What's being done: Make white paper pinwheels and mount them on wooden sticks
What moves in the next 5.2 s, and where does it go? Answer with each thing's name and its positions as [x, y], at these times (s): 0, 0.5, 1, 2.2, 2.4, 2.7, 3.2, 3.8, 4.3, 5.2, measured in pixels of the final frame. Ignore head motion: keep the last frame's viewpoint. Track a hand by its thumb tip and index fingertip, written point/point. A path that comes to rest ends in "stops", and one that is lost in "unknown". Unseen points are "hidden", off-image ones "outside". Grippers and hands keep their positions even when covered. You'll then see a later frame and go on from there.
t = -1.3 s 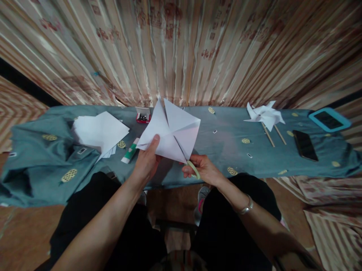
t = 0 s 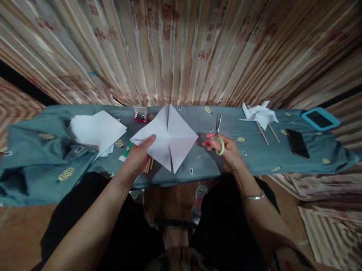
white paper square with diagonal slits: [168, 138] [180, 156] [180, 135] [152, 124] [153, 124] [154, 125] [154, 125] [153, 125] [154, 125] [158, 128]
scissors with pale green handles: [217, 135] [205, 141] [203, 131] [181, 162] stops
left hand: [156, 135]/[155, 130] [169, 142]/[171, 142] [176, 146]/[178, 137] [156, 135]/[147, 126] [159, 136]/[149, 125] [159, 136]/[151, 126] [160, 136]/[152, 126] [159, 136]/[150, 125] [159, 137]/[149, 125] [162, 139]/[153, 128]
right hand: [207, 142]/[206, 139] [195, 153]/[198, 146] [189, 141]/[195, 135] [175, 171]/[176, 171] [175, 169]/[176, 171] [175, 169]/[176, 170] [174, 170]/[175, 171] [174, 171]/[176, 170] stops

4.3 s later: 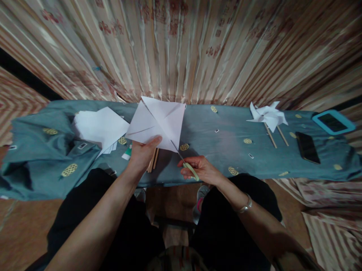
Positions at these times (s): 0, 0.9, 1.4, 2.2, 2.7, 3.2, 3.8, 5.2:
white paper square with diagonal slits: [159, 123] [163, 127] [165, 128] [168, 130] [170, 132] [170, 132] [171, 133] [183, 147]
scissors with pale green handles: [184, 161] [185, 160] [185, 160] [185, 160] [185, 159] [185, 159] [185, 158] [218, 144]
left hand: [163, 136]/[153, 123] [167, 138]/[158, 126] [169, 140]/[160, 127] [169, 142]/[161, 130] [170, 144]/[164, 132] [171, 145]/[165, 134] [172, 145]/[167, 137] [177, 153]/[166, 132]
right hand: [178, 176]/[180, 169] [178, 174]/[180, 168] [178, 173]/[177, 167] [178, 172]/[179, 168] [177, 171]/[182, 169] [177, 171]/[182, 169] [177, 169]/[182, 168] [220, 145]/[222, 140]

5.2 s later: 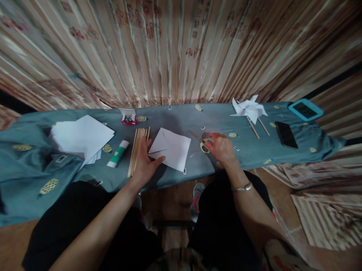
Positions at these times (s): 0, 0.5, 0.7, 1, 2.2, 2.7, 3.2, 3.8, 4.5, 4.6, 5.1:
left hand: [164, 156]/[151, 136] [163, 159]/[166, 153] [162, 161]/[165, 154] [159, 164]/[161, 158] [150, 165]/[152, 164] [164, 164]/[167, 155] [177, 167]/[176, 153] stops
right hand: [207, 142]/[208, 137] [171, 149]/[164, 146] [170, 151]/[165, 145] [170, 150]/[164, 144] [171, 151]/[164, 147] [185, 135]/[181, 129] [178, 144]/[180, 131] [186, 140]/[186, 128] [177, 142]/[170, 137] [174, 144]/[166, 139] [169, 140]/[162, 134]

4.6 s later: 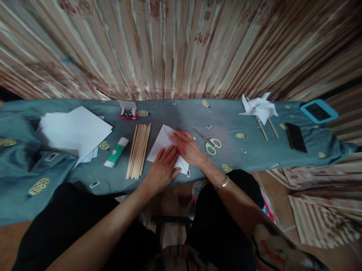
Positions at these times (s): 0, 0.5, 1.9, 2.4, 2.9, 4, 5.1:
green and white glue stick: [117, 153] [117, 153] [117, 153] [127, 134] [174, 140] [201, 124] [192, 135]
white glue stick cap: [123, 142] [123, 142] [123, 142] [120, 129] [166, 150] [153, 146] [122, 147]
left hand: [181, 168]/[179, 153] [180, 169]/[180, 153] [176, 167]/[182, 156] [178, 174]/[180, 163] [166, 149]/[168, 148] [158, 148]/[156, 142] [177, 168]/[179, 154]
right hand: [178, 144]/[169, 137] [172, 138]/[165, 131] [131, 155]/[117, 150] [127, 142]/[125, 137] [169, 147]/[167, 141] [198, 120]/[197, 121] [186, 136]/[190, 135]

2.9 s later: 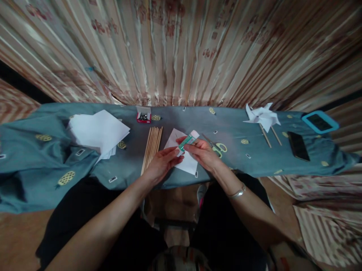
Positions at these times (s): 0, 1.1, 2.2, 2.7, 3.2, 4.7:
green and white glue stick: [187, 142] [211, 129] [202, 138] [196, 141] [182, 148] [196, 141]
white glue stick cap: [179, 151] [167, 146] [139, 146] stops
left hand: [179, 150]/[181, 148] [173, 148]/[170, 143] [187, 168]/[188, 155] [186, 160]/[183, 149] [180, 152]/[176, 146] [187, 170]/[188, 156]
right hand: [184, 147]/[181, 142] [208, 125]/[207, 126] [197, 139]/[199, 138] [197, 139]/[197, 136] [187, 149]/[185, 145] [191, 139]/[194, 142]

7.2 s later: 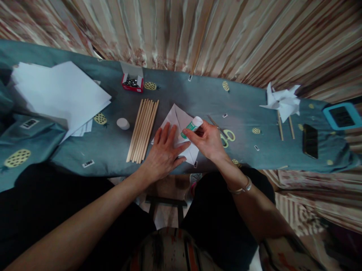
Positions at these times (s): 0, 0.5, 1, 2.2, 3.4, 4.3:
green and white glue stick: [191, 128] [194, 127] hidden [199, 126] [193, 126] [194, 118]
left hand: [185, 158]/[190, 144] [184, 158]/[190, 144] [184, 158]/[190, 144] [184, 159]/[190, 144] [185, 159]/[190, 144] [128, 129]/[128, 116]

